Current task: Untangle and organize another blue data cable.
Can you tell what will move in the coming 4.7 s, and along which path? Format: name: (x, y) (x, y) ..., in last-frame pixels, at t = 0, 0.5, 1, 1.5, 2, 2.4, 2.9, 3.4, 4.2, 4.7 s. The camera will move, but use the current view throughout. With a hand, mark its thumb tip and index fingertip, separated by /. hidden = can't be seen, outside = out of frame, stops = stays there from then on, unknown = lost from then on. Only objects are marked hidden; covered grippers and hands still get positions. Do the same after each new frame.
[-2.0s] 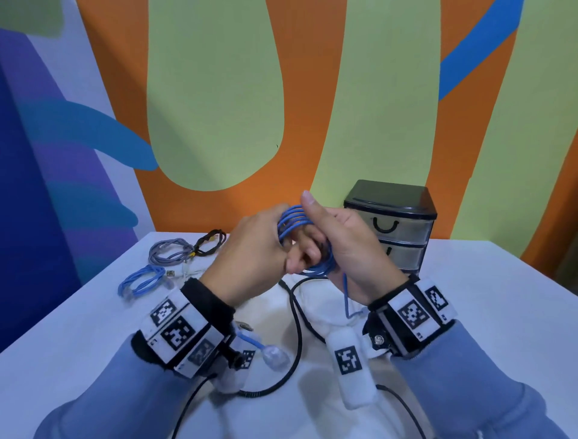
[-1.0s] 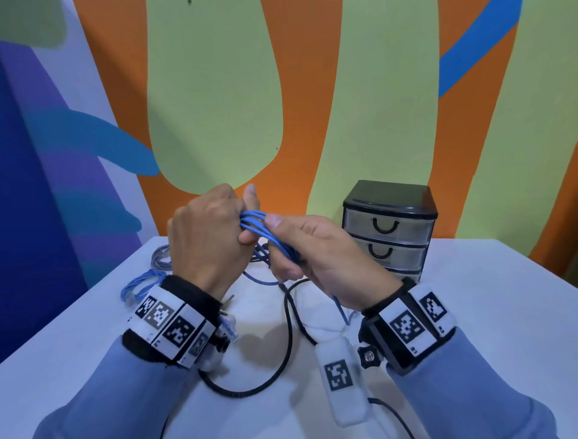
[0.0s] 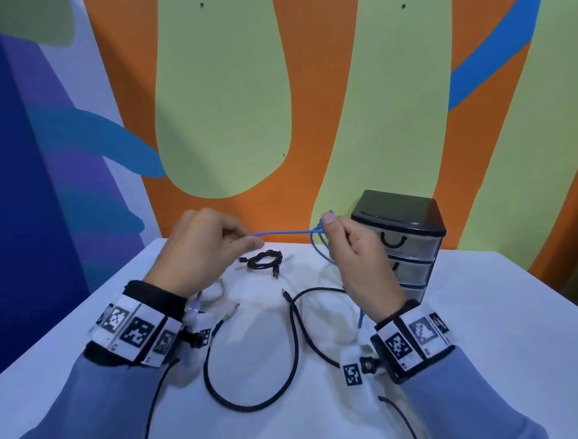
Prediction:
blue ethernet cable: (318, 237) (321, 239) (316, 247) (312, 259) (315, 257) (341, 248) (352, 246) (324, 244) (306, 244) (313, 259)
left hand: (264, 237)/(246, 251) (273, 237)/(272, 249) (309, 243)/(291, 241) (310, 249)/(293, 186) (308, 239)/(308, 247) (276, 214)/(286, 225) (322, 268)/(335, 268) (331, 277)/(333, 272) (287, 224)/(287, 222) (311, 265)/(303, 241)
right hand: (328, 214)/(343, 250) (353, 206)/(357, 237) (340, 214)/(319, 237) (330, 224)/(329, 259) (335, 228)/(335, 256) (369, 217)/(368, 233) (367, 208)/(333, 210) (318, 224)/(302, 222) (328, 221)/(315, 239) (335, 218)/(349, 256)

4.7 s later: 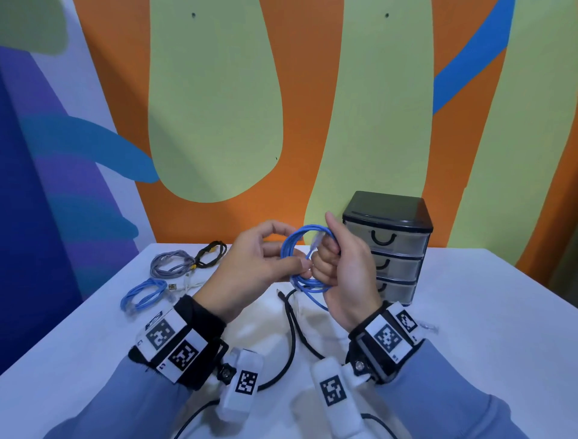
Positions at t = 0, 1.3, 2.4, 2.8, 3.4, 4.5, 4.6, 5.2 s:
blue ethernet cable: (306, 257) (293, 280) (282, 259) (283, 261) (286, 274) (286, 280) (283, 285) (284, 278)
left hand: (304, 263)/(296, 240) (298, 224)/(292, 248) (261, 214)/(246, 236) (260, 215)/(250, 237) (267, 227)/(270, 245) (285, 220)/(262, 250) (287, 223)/(265, 255) (274, 222)/(281, 235)
right hand: (326, 217)/(341, 253) (300, 238)/(311, 260) (322, 235)/(311, 241) (298, 258)/(286, 255) (282, 256)/(284, 243) (297, 263)/(279, 280) (292, 266)/(275, 282) (297, 250)/(283, 254)

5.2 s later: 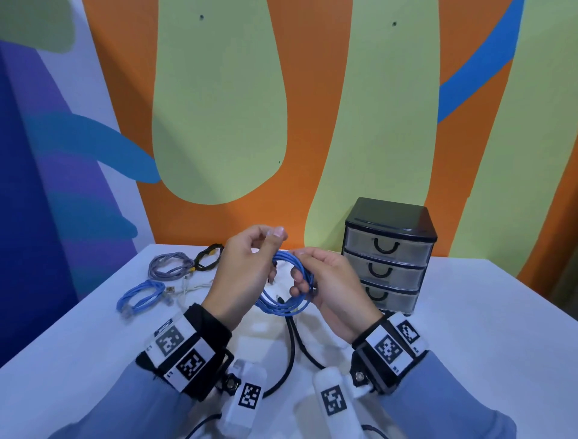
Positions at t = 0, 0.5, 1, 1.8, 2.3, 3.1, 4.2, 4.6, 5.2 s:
blue ethernet cable: (284, 284) (290, 286) (282, 286) (289, 292) (298, 283) (300, 268) (276, 273) (287, 292) (287, 265)
left hand: (277, 227)/(283, 240) (290, 231)/(299, 248) (268, 216)/(282, 240) (294, 252)/(289, 267) (287, 227)/(276, 266) (285, 228)/(286, 258) (266, 223)/(273, 249) (283, 232)/(293, 250) (275, 236)/(281, 231)
right hand: (299, 255)/(284, 260) (295, 237)/(289, 291) (297, 235)/(270, 281) (309, 246)/(302, 254) (324, 246)/(323, 259) (333, 241)/(329, 256) (291, 259)/(282, 244) (296, 247)/(286, 248) (302, 241)/(301, 248)

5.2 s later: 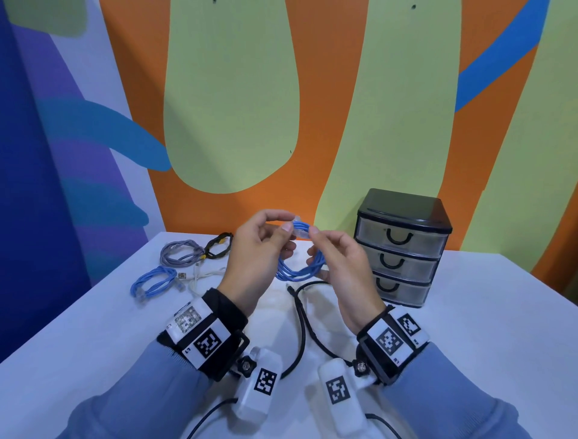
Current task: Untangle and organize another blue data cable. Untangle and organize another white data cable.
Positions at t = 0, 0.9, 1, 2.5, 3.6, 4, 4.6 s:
blue ethernet cable: (300, 253) (257, 243) (246, 237) (267, 283) stops
white data cable: hidden hidden hidden (308, 233) (266, 220) (335, 300) (341, 271)
thick black braided cable: (303, 333) (303, 333) (303, 333) (360, 326) (370, 314) (325, 328) (376, 298)
left hand: (287, 225)/(293, 220) (258, 221)/(252, 216) (244, 215)/(234, 212) (285, 202)/(288, 203) (227, 184)/(232, 195) (295, 268)/(293, 278) (314, 231)/(307, 235)
right hand: (315, 230)/(313, 237) (287, 288)/(300, 273) (290, 314)/(301, 297) (307, 280)/(314, 286) (332, 250)/(324, 264) (327, 259)/(316, 264) (355, 235)/(348, 251)

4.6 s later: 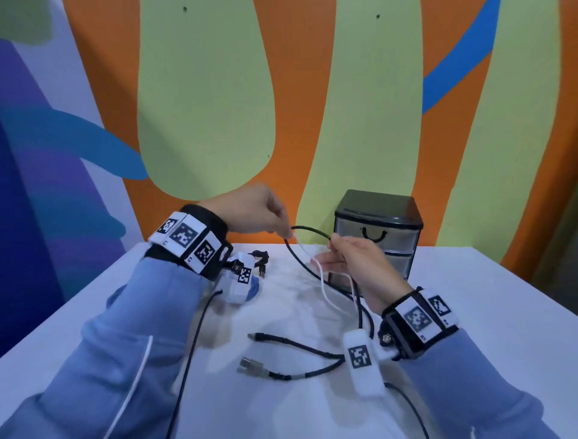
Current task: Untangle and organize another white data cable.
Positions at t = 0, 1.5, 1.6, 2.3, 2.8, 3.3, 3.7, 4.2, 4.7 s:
white data cable: (321, 270) (331, 181) (330, 181) (295, 113) (298, 82) (329, 152) (354, 164) (302, 118) (351, 178)
thick black braided cable: (354, 294) (311, 317) stops
left hand: (293, 232)/(286, 236) (312, 245)/(312, 258) (297, 208)/(303, 222) (240, 144)/(253, 135) (254, 107)/(271, 114) (307, 187)/(297, 200) (333, 184)/(324, 195) (275, 128)/(281, 131) (347, 210)/(321, 223)
right hand: (332, 234)/(326, 250) (352, 118)/(341, 95) (358, 140)/(343, 129) (346, 164)/(347, 169) (359, 153)/(335, 151) (372, 111)/(345, 112) (350, 142)/(343, 136) (340, 131)/(328, 148) (352, 129)/(331, 130)

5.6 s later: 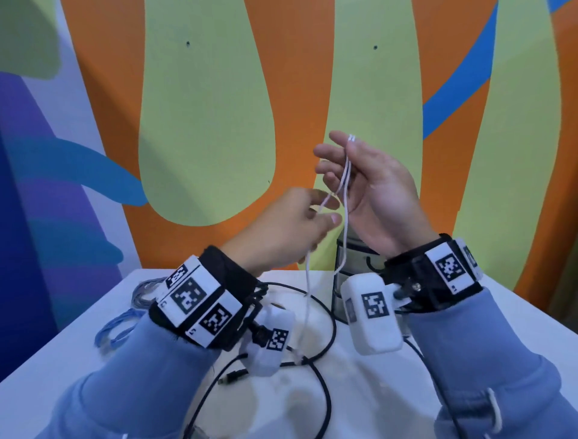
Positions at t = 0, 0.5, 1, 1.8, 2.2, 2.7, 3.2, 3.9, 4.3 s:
white data cable: (338, 192) (318, 191) (317, 196) (324, 200) (329, 200) (338, 202) (329, 195) (323, 190) (317, 187)
left hand: (334, 212)/(338, 214) (328, 190)/(319, 204) (297, 169)/(302, 165) (316, 201)/(322, 200) (322, 202)/(317, 183) (321, 187)/(328, 181) (294, 182)/(302, 174) (300, 185)/(302, 185) (320, 193)/(310, 175)
right hand: (347, 146)/(327, 139) (328, 195)/(316, 213) (327, 169)/(330, 195) (325, 167)/(326, 200) (328, 168)/(323, 195) (334, 167)/(327, 189) (337, 167)/(328, 180) (336, 160)/(329, 176) (328, 157)/(325, 187)

